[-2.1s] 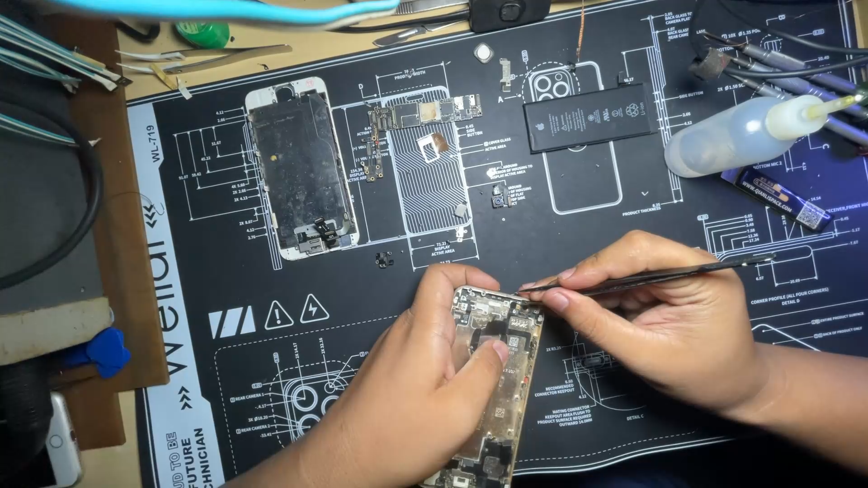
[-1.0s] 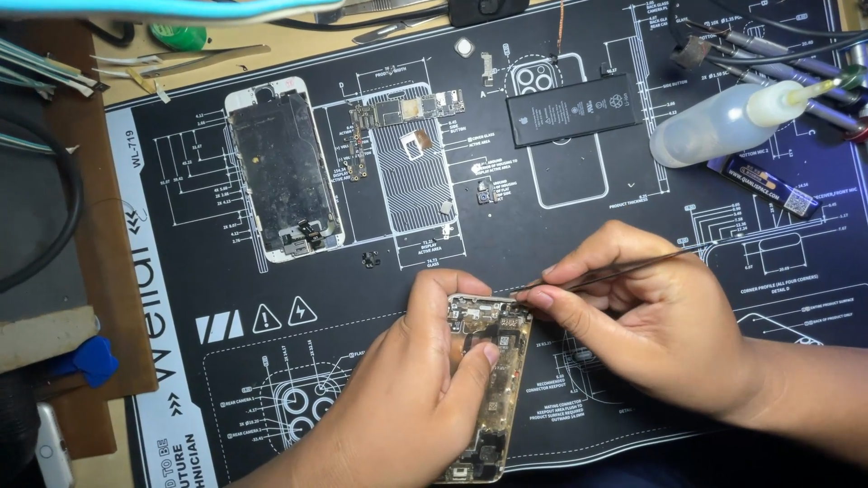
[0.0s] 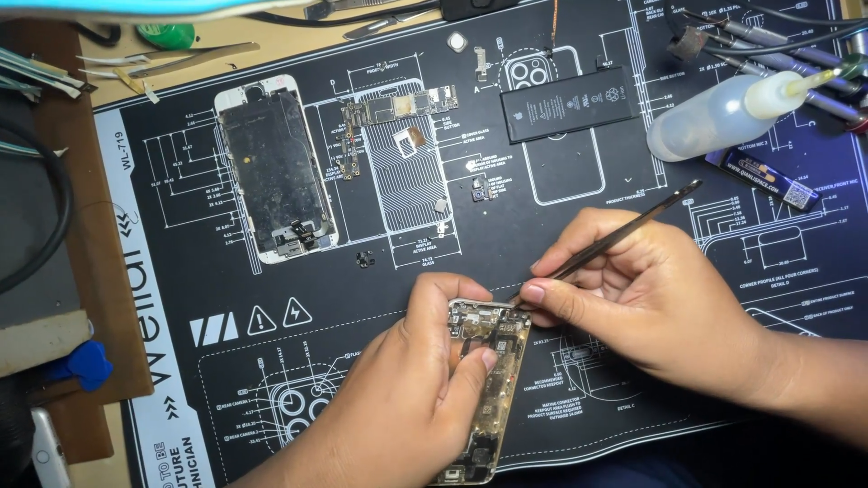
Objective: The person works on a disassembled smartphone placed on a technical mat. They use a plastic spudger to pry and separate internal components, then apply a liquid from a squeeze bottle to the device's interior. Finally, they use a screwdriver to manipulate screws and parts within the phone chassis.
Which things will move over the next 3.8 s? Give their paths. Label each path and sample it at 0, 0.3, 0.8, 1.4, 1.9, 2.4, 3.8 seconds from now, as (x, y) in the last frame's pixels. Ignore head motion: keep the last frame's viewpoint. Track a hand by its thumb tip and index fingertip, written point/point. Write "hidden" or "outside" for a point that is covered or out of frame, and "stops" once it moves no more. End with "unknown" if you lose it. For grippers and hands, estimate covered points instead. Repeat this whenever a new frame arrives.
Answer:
black plastic spudger: (604, 244) (604, 243) (605, 268) (679, 207) (792, 198) hidden (825, 157)
flat metal pry tool with QR label: (764, 178) (764, 178) (764, 178) (764, 178) (764, 178) (764, 178) (632, 263)
left hand: (484, 358)/(483, 304) (485, 358)/(482, 308) (487, 358)/(484, 311) (488, 363)/(491, 309) (487, 364)/(492, 311) (485, 353)/(488, 302) (479, 335)/(480, 290)
right hand: (533, 299)/(542, 279) (534, 297)/(543, 280) (540, 304)/(547, 294) (708, 240)/(694, 194) (829, 228)/(827, 197) (788, 172)/(805, 144) (616, 266)/(572, 258)

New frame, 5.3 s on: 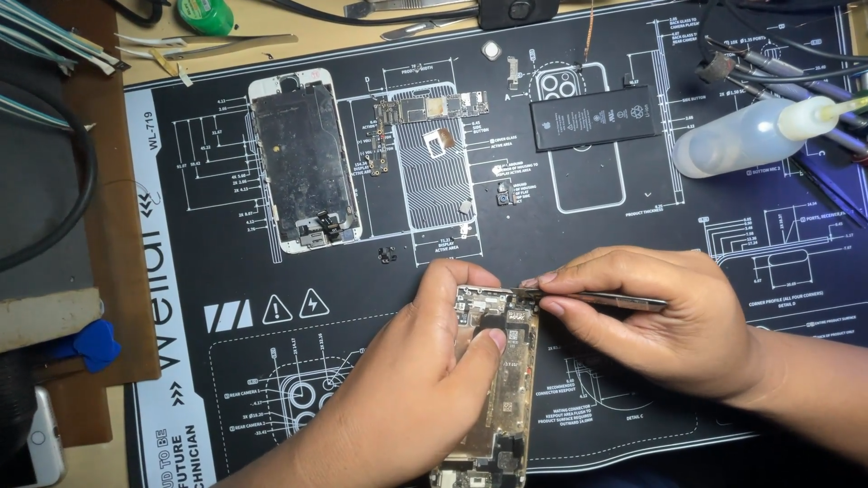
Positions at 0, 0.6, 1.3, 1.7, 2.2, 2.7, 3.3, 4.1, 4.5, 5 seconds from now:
gold phone chassis: (488, 390) (490, 392) (496, 393) (496, 394) (496, 394) (482, 402) stops
flat metal pry tool with QR label: (597, 297) (585, 304) (586, 285) (584, 273) (585, 273) (606, 327) (545, 346) (536, 347) (528, 346) (528, 345)
left hand: (496, 334)/(498, 294) (495, 336)/(494, 296) (500, 340)/(498, 298) (502, 342)/(499, 299) (501, 344)/(498, 300) (498, 349)/(495, 303) (500, 359)/(505, 315) (498, 363)/(503, 313) stops
right hand: (556, 312)/(546, 289) (544, 324)/(532, 298) (544, 299)/(530, 284) (545, 289)/(530, 279) (548, 290)/(534, 280) (576, 343)/(558, 320) (586, 361)/(561, 340) (598, 355)/(553, 346) (584, 351)/(541, 346) (583, 366)/(540, 340)

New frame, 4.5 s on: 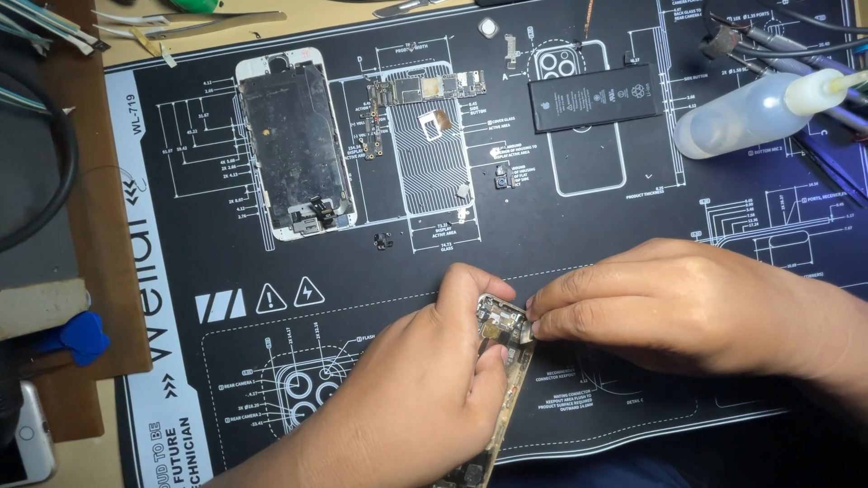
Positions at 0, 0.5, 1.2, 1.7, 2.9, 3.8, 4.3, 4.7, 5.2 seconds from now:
gold phone chassis: (488, 396) (486, 394) (484, 387) (479, 383) (481, 392) (477, 401) (471, 383) (466, 377) (466, 374)
flat metal pry tool with QR label: (529, 332) (529, 332) (533, 322) (530, 314) (531, 321) (536, 331) stops
left hand: (498, 355)/(504, 301) (495, 352)/(502, 300) (497, 338)/(502, 294) (492, 329)/(493, 282) (496, 341)/(501, 294) (499, 347)/(516, 293) (496, 341)/(481, 309) (498, 339)/(491, 318) (499, 337)/(488, 324)
right hand: (586, 336)/(542, 332) (585, 351)/(541, 326) (580, 340)/(549, 318) (579, 332)/(546, 312) (598, 325)/(546, 316) (583, 341)/(551, 331) (591, 341)/(551, 330) (592, 336)/(543, 324) (578, 351)/(550, 336)

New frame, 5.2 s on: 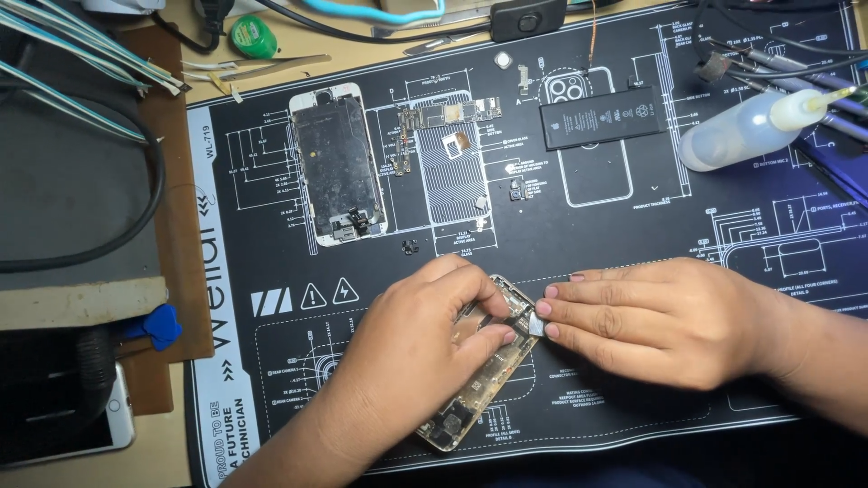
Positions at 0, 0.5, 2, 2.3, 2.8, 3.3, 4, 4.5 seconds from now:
flat metal pry tool with QR label: (538, 325) (538, 324) (533, 324) (530, 320) (531, 325) (530, 324) (613, 296) (654, 268)
left hand: (508, 333)/(498, 321) (505, 330)/(505, 320) (509, 329)/(511, 314) (509, 330)/(511, 316) (510, 329)/(514, 313) (510, 329)/(513, 316) (510, 330)/(513, 319) (514, 341)/(492, 329)
right hand: (575, 342)/(551, 329) (595, 331)/(551, 319) (589, 351)/(547, 322) (590, 334)/(546, 312) (586, 359)/(546, 322) (582, 357)/(542, 323) (649, 329)/(627, 296) (658, 282)/(629, 274)

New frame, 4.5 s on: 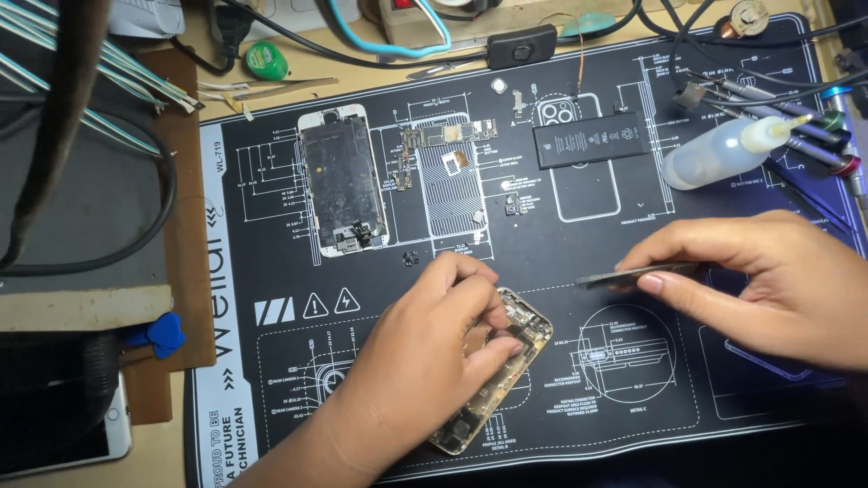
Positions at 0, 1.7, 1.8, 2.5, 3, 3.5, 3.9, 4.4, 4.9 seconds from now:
gold phone chassis: (488, 371) (492, 360) (495, 358) (498, 347) stops
flat metal pry tool with QR label: (643, 274) (565, 390) (536, 384) (533, 340) (541, 343) (548, 339) stops
translucent squeeze bottle: (724, 153) (724, 153) (724, 153) (705, 198) (636, 297) (621, 291) (616, 295) stops
left hand: (512, 344)/(491, 332) (548, 347)/(585, 334) (542, 348)/(564, 336) (522, 340)/(488, 381) (535, 363)/(505, 412) (520, 357)/(504, 395) (521, 357)/(511, 380) (514, 339)/(513, 370) (500, 338)/(507, 370)
right hand: (646, 287)/(620, 279) (820, 380)/(797, 328) (843, 220)/(826, 203) (664, 203)/(723, 167) (616, 321)/(625, 261) (612, 305)/(605, 255) (611, 309)/(601, 258) stops

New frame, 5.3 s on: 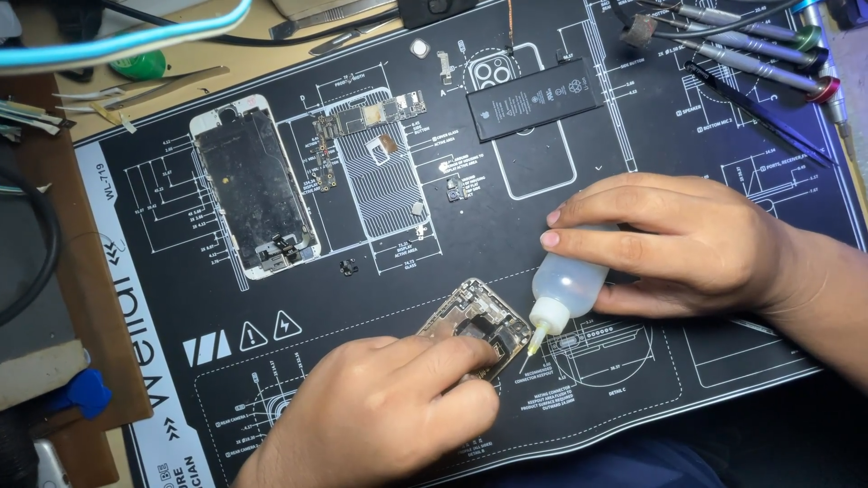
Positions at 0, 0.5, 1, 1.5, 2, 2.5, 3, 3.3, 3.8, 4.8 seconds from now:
flat metal pry tool with QR label: (494, 350) (489, 356) (489, 360) (461, 378) (454, 351) (450, 335) stops
left hand: (455, 364)/(460, 404) (467, 345)/(449, 389) (482, 348)/(451, 388) (478, 384)/(489, 374) (459, 374)/(469, 351) (449, 354)/(463, 340) stops

